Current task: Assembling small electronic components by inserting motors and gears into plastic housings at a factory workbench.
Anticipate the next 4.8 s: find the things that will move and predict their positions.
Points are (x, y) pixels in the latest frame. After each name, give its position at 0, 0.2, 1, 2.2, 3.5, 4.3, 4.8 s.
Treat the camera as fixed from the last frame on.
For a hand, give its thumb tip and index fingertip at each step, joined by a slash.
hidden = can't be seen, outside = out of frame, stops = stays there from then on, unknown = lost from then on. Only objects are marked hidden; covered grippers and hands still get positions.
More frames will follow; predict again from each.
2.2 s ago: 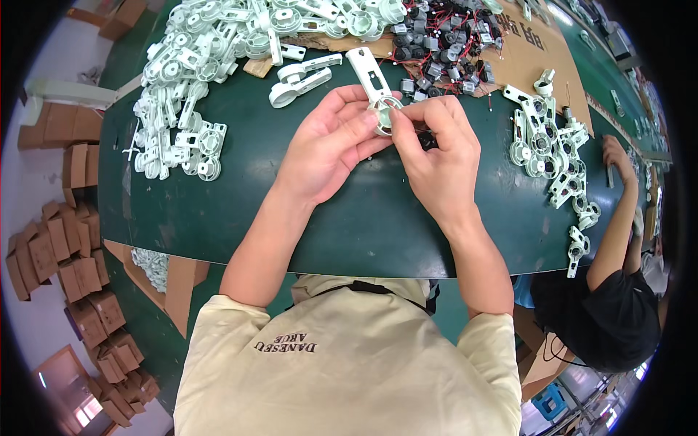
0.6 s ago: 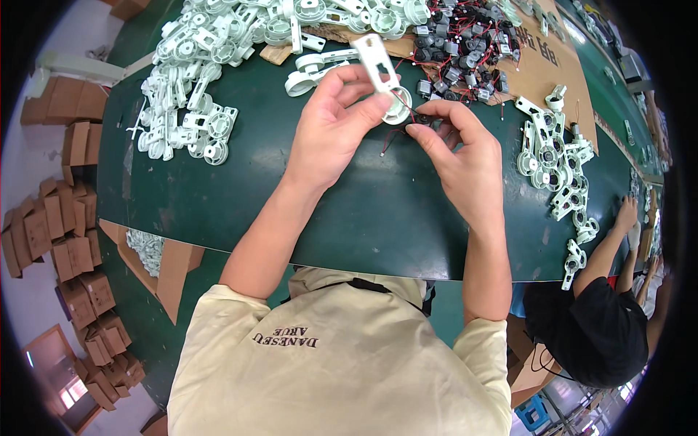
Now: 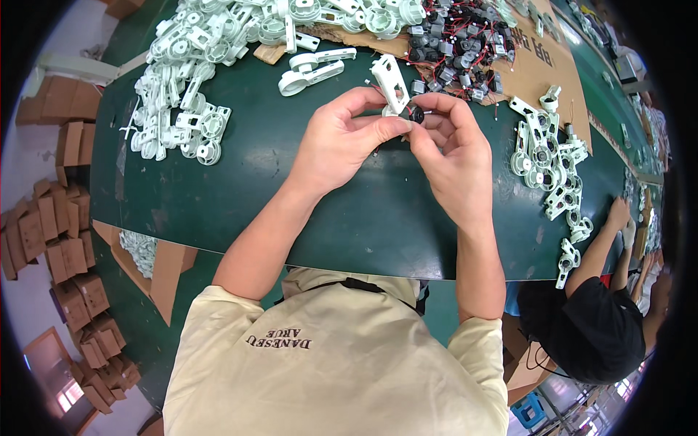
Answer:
pale green plastic housing: (392, 86) (392, 76) (391, 87) (372, 89) (398, 90) (406, 108) (444, 104)
small motor with wires: (416, 113) (408, 112) (389, 117) (380, 111) hidden (401, 131) (441, 129)
left hand: (400, 120)/(398, 102) (392, 111)/(395, 97) (375, 89)/(398, 104) (378, 115)/(383, 99) (394, 122)/(392, 103) (391, 133)/(393, 119) (388, 129)/(390, 101)
right hand: (410, 127)/(417, 106) (402, 125)/(414, 104) (394, 127)/(395, 104) (389, 122)/(393, 106) (395, 116)/(395, 107) (406, 129)/(405, 117) (446, 123)/(453, 115)

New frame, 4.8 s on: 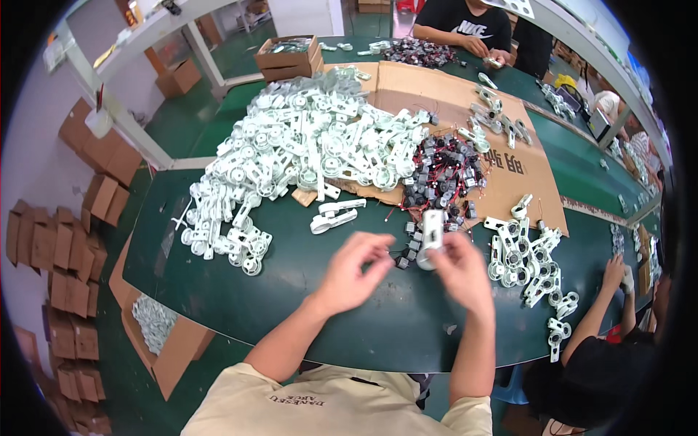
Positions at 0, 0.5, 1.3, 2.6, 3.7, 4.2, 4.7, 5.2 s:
pale green plastic housing: (431, 239) (496, 233) (496, 233) hidden hidden hidden hidden hidden
pale green plastic housing: (334, 222) (339, 225) (362, 222) (389, 228) (392, 236) (393, 239) (375, 227) (401, 235)
small motor with wires: hidden hidden (449, 242) hidden (428, 267) (426, 269) (407, 256) (407, 254)
left hand: (388, 263)/(389, 243) (330, 232)/(322, 216) (346, 227)/(362, 220) (393, 249)/(398, 232) (394, 257)/(392, 233) (396, 261)/(395, 238) (381, 246)/(377, 224) (394, 263)/(394, 243)
right hand: (431, 254)/(437, 247) (424, 264)/(433, 255) (449, 249)/(449, 236) (434, 243)/(430, 243) (407, 257)/(416, 261) (404, 254)/(409, 254) (406, 262)/(412, 248) (404, 261)/(408, 249)

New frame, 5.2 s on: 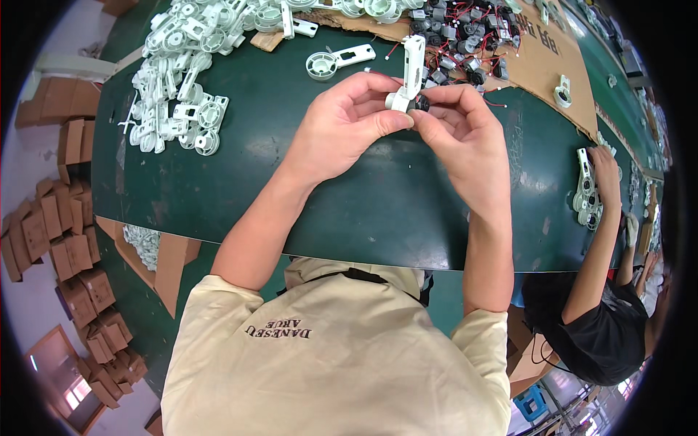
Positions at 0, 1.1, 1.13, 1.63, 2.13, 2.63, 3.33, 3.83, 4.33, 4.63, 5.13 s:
pale green plastic housing: (410, 76) (395, 79) (396, 78) (392, 74) (404, 75) (409, 74) (410, 73) (414, 74) (528, 76) (552, 105) (555, 136)
small motor with wires: (421, 104) (394, 109) (395, 108) (390, 105) (401, 102) (406, 103) (403, 101) (411, 103) (525, 97) (547, 118) (560, 150)
left hand: (401, 115)/(401, 88) (400, 114)/(403, 90) (400, 114)/(403, 91) (401, 112)/(404, 88) (402, 110)/(405, 89) (407, 117)/(408, 88) (399, 108)/(397, 83) (404, 109)/(401, 88) (345, 71)/(341, 51) (334, 74)/(320, 47) (347, 68)/(334, 57)
right hand: (417, 113)/(422, 97) (412, 112)/(416, 107) (412, 112)/(416, 107) (413, 109)/(416, 104) (419, 103)/(418, 99) (415, 98)/(416, 92) (416, 98)/(413, 84) (410, 99)/(410, 84) (526, 94)/(531, 91) (545, 113)/(550, 110) (403, 122)/(403, 114)

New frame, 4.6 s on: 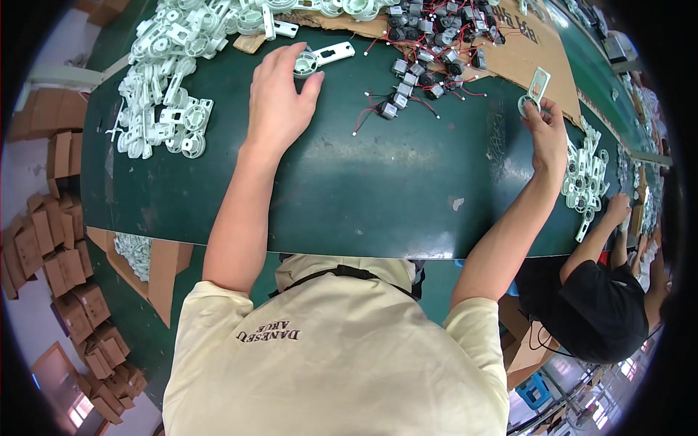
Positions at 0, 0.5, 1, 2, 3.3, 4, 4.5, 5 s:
pale green plastic housing: (534, 94) (540, 122) stops
pale green plastic housing: (322, 58) (314, 50) (325, 55) (361, 75) (357, 62) (387, 68) (366, 71) (379, 69)
small motor with wires: (529, 107) (546, 136) stops
small motor with wires: (388, 110) (380, 109) (389, 108) (409, 107) (410, 101) (400, 95) (373, 96) (384, 95)
left hand: (317, 73)/(303, 47) (329, 65)/(317, 56) (308, 55)/(339, 54) (367, 85)/(379, 78) (363, 80)/(362, 62) (382, 98)/(384, 83) (376, 97)/(383, 78) (386, 103)/(384, 77)
right hand: (527, 102)/(532, 99) (386, 116)/(385, 108) (388, 125)/(390, 112) (421, 79)/(412, 85) (398, 104)/(402, 86) (393, 105)/(403, 91) (394, 99)/(395, 85) (395, 88)/(394, 84)

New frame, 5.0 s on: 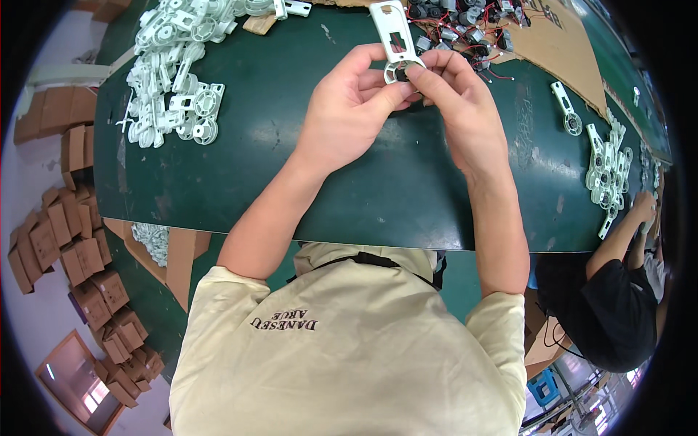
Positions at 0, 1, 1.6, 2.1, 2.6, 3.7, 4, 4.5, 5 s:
pale green plastic housing: (398, 46) (418, 45) (555, 88) (547, 89) stops
pale green plastic housing: hidden hidden hidden (352, 37) (375, 59) (395, 47) (396, 49) (399, 53) (396, 58)
small motor with wires: (405, 74) hidden hidden (559, 97) stops
small motor with wires: hidden hidden (413, 77) hidden hidden (446, 93) (448, 91) (451, 89) (455, 84)
left hand: (407, 83)/(404, 55) (406, 81)/(406, 63) (210, 102)/(198, 77) (357, 58)/(343, 18) (365, 67)/(351, 40) (380, 52)/(404, 44) (390, 58)/(395, 43) (393, 58)/(400, 47) (393, 63)/(398, 53)
right hand: (416, 67)/(414, 63) (420, 76)/(418, 54) (564, 93)/(577, 96) (414, 84)/(417, 73) (403, 83)/(405, 69) (415, 75)/(423, 75) (418, 76)/(429, 80) (421, 78)/(431, 82) (422, 75)/(424, 65)

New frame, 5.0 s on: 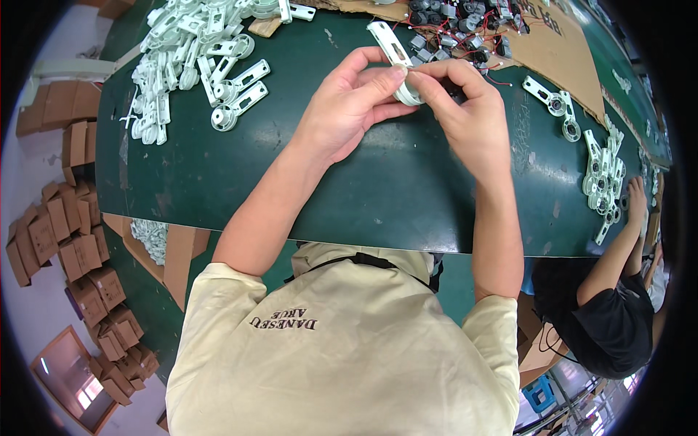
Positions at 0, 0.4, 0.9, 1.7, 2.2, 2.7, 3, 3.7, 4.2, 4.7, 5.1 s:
pale green plastic housing: (397, 63) (378, 43) (418, 68) (397, 48) (391, 56) (390, 64) (404, 49) (397, 64) (397, 62) (405, 69) (573, 104)
small motor with wires: (454, 90) (433, 80) (429, 81) (418, 80) (398, 81) (393, 90) (406, 75) (395, 87) (395, 87) (401, 93) hidden
left hand: (393, 69)/(399, 58) (383, 62)/(380, 43) (415, 92)/(413, 70) (402, 73)/(410, 63) (403, 82)/(412, 64) (401, 86)/(405, 73) (412, 80)/(413, 59) (398, 94)/(398, 72) (397, 96)/(394, 74) (407, 95)/(404, 77) (266, 48)/(260, 41)
right hand: (421, 81)/(424, 71) (428, 95)/(432, 79) (427, 92)/(429, 74) (408, 92)/(425, 78) (411, 95)/(420, 76) (413, 92)/(415, 87) (423, 72)/(422, 68) (397, 82)/(399, 72) (400, 88)/(409, 77) (407, 90)/(416, 81) (575, 110)/(587, 113)

